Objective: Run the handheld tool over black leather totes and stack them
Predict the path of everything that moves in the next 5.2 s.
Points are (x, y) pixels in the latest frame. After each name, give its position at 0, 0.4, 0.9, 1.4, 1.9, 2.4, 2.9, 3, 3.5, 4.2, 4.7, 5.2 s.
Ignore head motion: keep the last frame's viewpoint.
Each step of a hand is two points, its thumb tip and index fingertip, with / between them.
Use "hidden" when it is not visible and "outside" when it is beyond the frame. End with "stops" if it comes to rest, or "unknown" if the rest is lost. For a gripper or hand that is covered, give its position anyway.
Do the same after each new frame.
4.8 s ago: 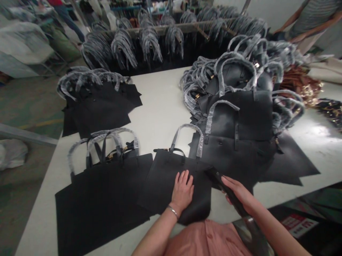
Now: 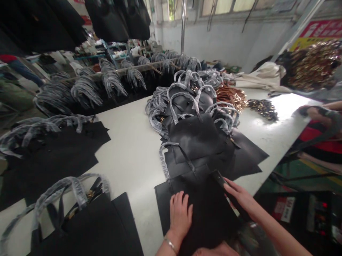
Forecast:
black handheld tool with hose: (227, 191) (220, 177) (213, 183) (209, 186) (199, 190) (181, 195) (177, 189) (177, 183) (194, 192) (188, 196) (182, 195) (174, 200)
black leather tote with buckle strap: (195, 210) (195, 202) (189, 203) (183, 203) (179, 206) (181, 207) (177, 206) (175, 207) (174, 205) (175, 201) (172, 206) (166, 205)
left hand: (189, 206)/(189, 199) (196, 203)/(196, 190) (197, 203)/(195, 190) (196, 203)/(194, 190) (191, 202)/(192, 194) (192, 206)/(192, 205) (191, 203)/(192, 201) (187, 202)/(190, 198) (170, 186)/(170, 188) (166, 188)/(166, 191) (167, 209)/(169, 201) (169, 213)/(173, 206)
right hand: (224, 184)/(222, 178) (213, 166)/(211, 164) (209, 177)/(208, 172) (204, 179)/(204, 175) (194, 186)/(193, 182) (174, 191)/(176, 188) (173, 184)/(174, 181) (173, 180)/(175, 176) (189, 189)/(192, 183) (186, 194)/(187, 187) (177, 189)/(177, 186) (168, 194)/(169, 190)

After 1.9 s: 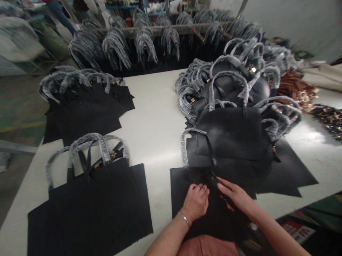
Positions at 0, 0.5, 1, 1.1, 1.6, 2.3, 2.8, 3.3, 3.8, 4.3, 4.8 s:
black handheld tool with hose: (222, 190) (202, 188) (198, 181) (201, 176) (217, 191) (209, 192) (202, 188) (192, 189) (184, 189) (188, 180) (183, 188)
black leather tote with buckle strap: (209, 206) (208, 205) (203, 203) (203, 204) (203, 202) (209, 201) (203, 204) (197, 201) (190, 202) (186, 201) (190, 198)
left hand: (209, 198)/(211, 190) (207, 200)/(207, 199) (207, 197)/(208, 196) (204, 195)/(207, 192) (188, 173)/(187, 175) (184, 174)/(183, 177) (181, 193)/(184, 187) (183, 198)/(187, 193) (184, 200)/(188, 197) (173, 184)/(176, 180) (170, 175)/(168, 174)
right hand: (218, 184)/(215, 178) (197, 182)/(195, 178) (196, 175)/(195, 171) (198, 172)/(197, 166) (216, 188)/(215, 180) (209, 191)/(207, 182) (198, 181)/(196, 177) (188, 183)/(187, 177) (176, 181)/(178, 178) (184, 175)/(185, 170) (181, 185)/(182, 179)

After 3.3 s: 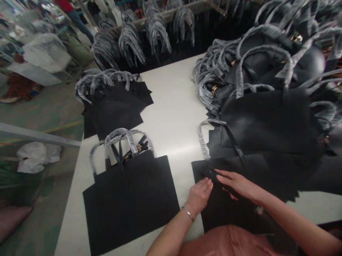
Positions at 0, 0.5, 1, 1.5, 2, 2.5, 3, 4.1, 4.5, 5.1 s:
black handheld tool with hose: (220, 181) (212, 181) (215, 172) (211, 179) (211, 180) (207, 181) (209, 182) (277, 194) (276, 195) (223, 181)
black leather tote with buckle strap: (235, 193) (227, 194) (225, 192) (227, 190) (222, 189) (220, 190) (223, 193) outside (205, 220) (194, 200)
left hand: (210, 189)/(214, 185) (211, 192)/(215, 188) (198, 175)/(201, 172) (194, 166)/(191, 166) (200, 186)/(202, 183) (200, 190)/(204, 186) (200, 191)/(203, 186) (178, 170)/(185, 161) (215, 166)/(215, 164) (204, 190)/(206, 181)
right hand: (216, 175)/(212, 170) (203, 173)/(203, 170) (211, 166)/(210, 162) (209, 177)/(207, 171) (204, 176)/(203, 172) (200, 175)/(199, 171) (201, 175)/(200, 171) (280, 192)/(272, 179) (280, 196)/(272, 181) (216, 170)/(214, 166)

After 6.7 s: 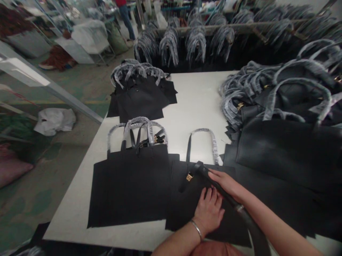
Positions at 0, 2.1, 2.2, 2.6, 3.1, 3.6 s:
black handheld tool with hose: hidden (266, 213) (259, 219) (244, 224) (236, 214) (240, 215)
black leather tote with buckle strap: (207, 199) (245, 187) (241, 216) (233, 228) (218, 220) (219, 219)

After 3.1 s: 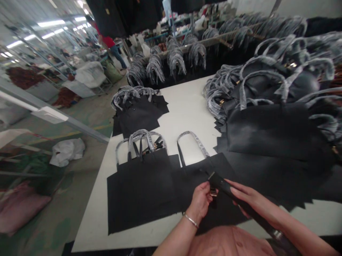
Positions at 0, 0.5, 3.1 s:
left hand: (212, 184)/(213, 182) (214, 193)/(215, 192) unknown

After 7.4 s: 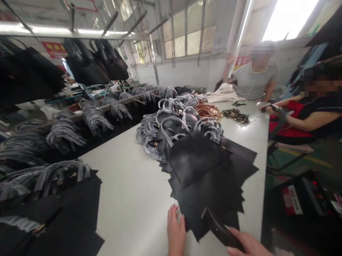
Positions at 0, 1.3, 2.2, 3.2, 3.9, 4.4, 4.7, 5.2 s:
black handheld tool with hose: (220, 230) (259, 183) (266, 195) (265, 193) (253, 184) (255, 189) (257, 193) (260, 199)
black leather tote with wrapped handle: (195, 158) (218, 191) (213, 200) (211, 202) (209, 180) (209, 188) (210, 194) (210, 205)
left hand: (178, 216)/(178, 207) (234, 213)/(230, 206) (235, 186)/(234, 188) (243, 190)/(240, 191) (240, 193)/(238, 192) unknown
right hand: (232, 249)/(227, 231) (261, 184)/(255, 178) (268, 196)/(265, 191) (268, 195)/(264, 191) (264, 198)/(257, 188) unknown

